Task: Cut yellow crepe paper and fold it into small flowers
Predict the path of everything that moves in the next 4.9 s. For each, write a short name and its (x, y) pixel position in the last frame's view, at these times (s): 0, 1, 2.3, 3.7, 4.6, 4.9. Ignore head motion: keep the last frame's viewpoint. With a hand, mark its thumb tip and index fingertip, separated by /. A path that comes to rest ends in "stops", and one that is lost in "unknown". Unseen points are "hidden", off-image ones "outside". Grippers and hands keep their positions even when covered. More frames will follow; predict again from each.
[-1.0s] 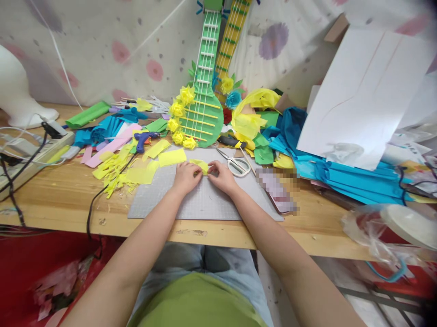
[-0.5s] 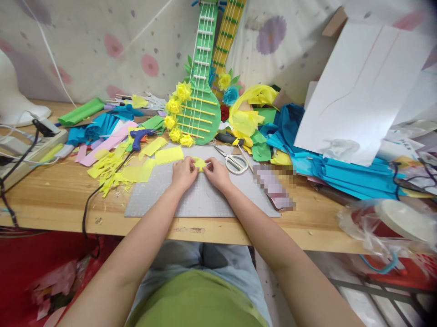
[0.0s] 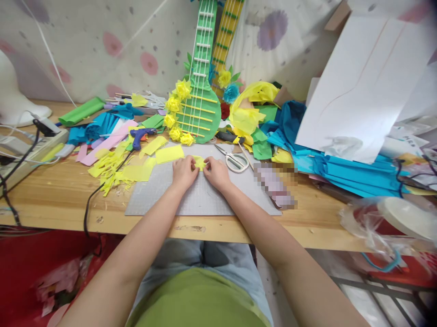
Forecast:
left hand: (197, 168)/(196, 164) (180, 168)/(189, 162) (196, 170)/(200, 160) (196, 165)/(193, 155) (201, 166)/(201, 166) (195, 167)/(201, 167)

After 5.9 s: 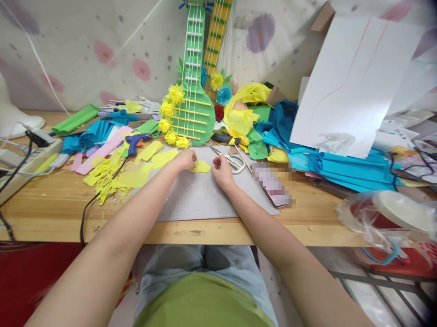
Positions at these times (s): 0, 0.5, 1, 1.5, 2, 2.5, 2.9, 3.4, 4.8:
left hand: (192, 166)/(196, 160) (195, 162)/(195, 153) (197, 165)/(189, 160) (188, 165)/(190, 159) (192, 170)/(196, 169) (193, 171)/(195, 170) (193, 171)/(192, 171) (194, 169)/(191, 171) (191, 169)/(186, 169)
right hand: (216, 168)/(214, 162) (214, 166)/(213, 161) (206, 167)/(200, 162) (209, 167)/(204, 160) (212, 168)/(205, 163) (209, 171)/(205, 166) (207, 172)/(204, 166) (205, 169)/(204, 164) (208, 169)/(205, 164)

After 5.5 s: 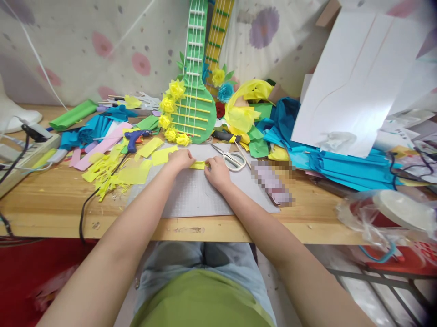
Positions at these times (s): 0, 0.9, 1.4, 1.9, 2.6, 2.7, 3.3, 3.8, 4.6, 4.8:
yellow crepe paper piece: (198, 165) (203, 164) (202, 164) (204, 164) (199, 166) (201, 165) (200, 167) (197, 167) (204, 157) (205, 159)
left hand: (195, 161)/(191, 161) (197, 163)/(202, 159) (200, 159)/(202, 158) (201, 161)/(204, 157) (195, 164)/(197, 163) (197, 163)/(199, 162) (192, 166)/(196, 165) (190, 168)/(192, 168) (203, 165)/(199, 165) (206, 164)/(204, 165)
right hand: (207, 167)/(205, 164) (208, 167)/(204, 160) (208, 168)/(204, 158) (208, 168)/(204, 157) (208, 167)/(204, 157) (207, 167)/(204, 157) (209, 165)/(204, 165) (204, 167)/(203, 168) (206, 160)/(211, 152) (207, 159)/(212, 154)

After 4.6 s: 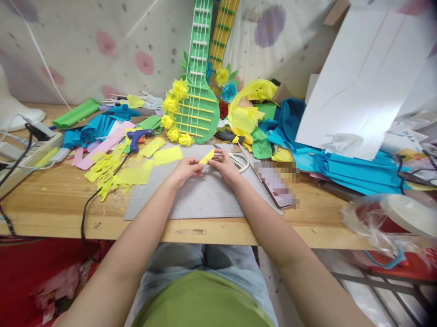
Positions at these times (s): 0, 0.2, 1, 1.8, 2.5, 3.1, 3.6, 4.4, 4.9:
yellow crepe paper piece: (207, 157) (208, 159) (207, 161) (205, 168) (206, 170) (210, 165) (210, 165) (208, 161) (211, 159)
left hand: (206, 165)/(201, 166) (209, 165)/(206, 165) (209, 170)/(205, 169) (212, 167)/(207, 170) (210, 165)/(210, 166) (207, 164)/(203, 170) (205, 165)/(195, 175) (208, 168)/(201, 162) (206, 166)/(202, 160)
right hand: (209, 161)/(214, 153) (210, 160)/(215, 154) (209, 159)/(216, 155) (210, 158)/(218, 153) (211, 156)/(218, 153) (216, 155)/(226, 152) (218, 154)/(227, 152) (207, 164)/(220, 147) (212, 159)/(226, 146)

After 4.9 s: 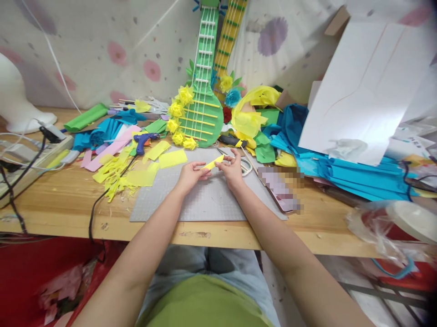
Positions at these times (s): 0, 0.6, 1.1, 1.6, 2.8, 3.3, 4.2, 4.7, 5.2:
yellow crepe paper piece: (214, 163) (205, 156) stops
yellow crepe paper piece: (173, 158) (173, 158) (173, 158) (182, 155) (214, 166) (205, 169) (203, 173) stops
left hand: (210, 169)/(206, 164) (200, 160)/(194, 153) (194, 154)/(190, 145) (172, 165)/(175, 158) (200, 171)/(203, 173) (194, 174)/(194, 164) (194, 172)/(189, 162) (194, 171)/(188, 163) (194, 172)/(190, 168)
right hand: (215, 162)/(230, 150) (221, 159)/(233, 151) (224, 162)/(231, 151) (221, 166)/(225, 154) (217, 173)/(211, 156) (215, 175)/(214, 168) (214, 173)/(214, 164) (216, 174)/(212, 165) (215, 174)/(210, 169)

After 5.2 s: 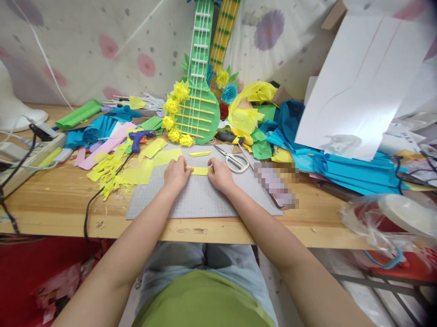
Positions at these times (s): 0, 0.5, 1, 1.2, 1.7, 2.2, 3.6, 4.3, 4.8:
left hand: (191, 169)/(187, 166) (192, 168)/(194, 168) (201, 174)/(194, 167) (197, 173)/(193, 168) (186, 167)/(186, 165) (191, 165)/(188, 165) (202, 171)/(198, 163) (186, 159)/(189, 158) (194, 171)/(192, 161)
right hand: (212, 171)/(207, 166) (211, 170)/(207, 169) (205, 173)/(208, 168) (210, 174)/(208, 169) (218, 171)/(210, 167) (214, 169)/(209, 159) (204, 167)/(202, 168) (207, 166)/(202, 170) (205, 173)/(201, 175)

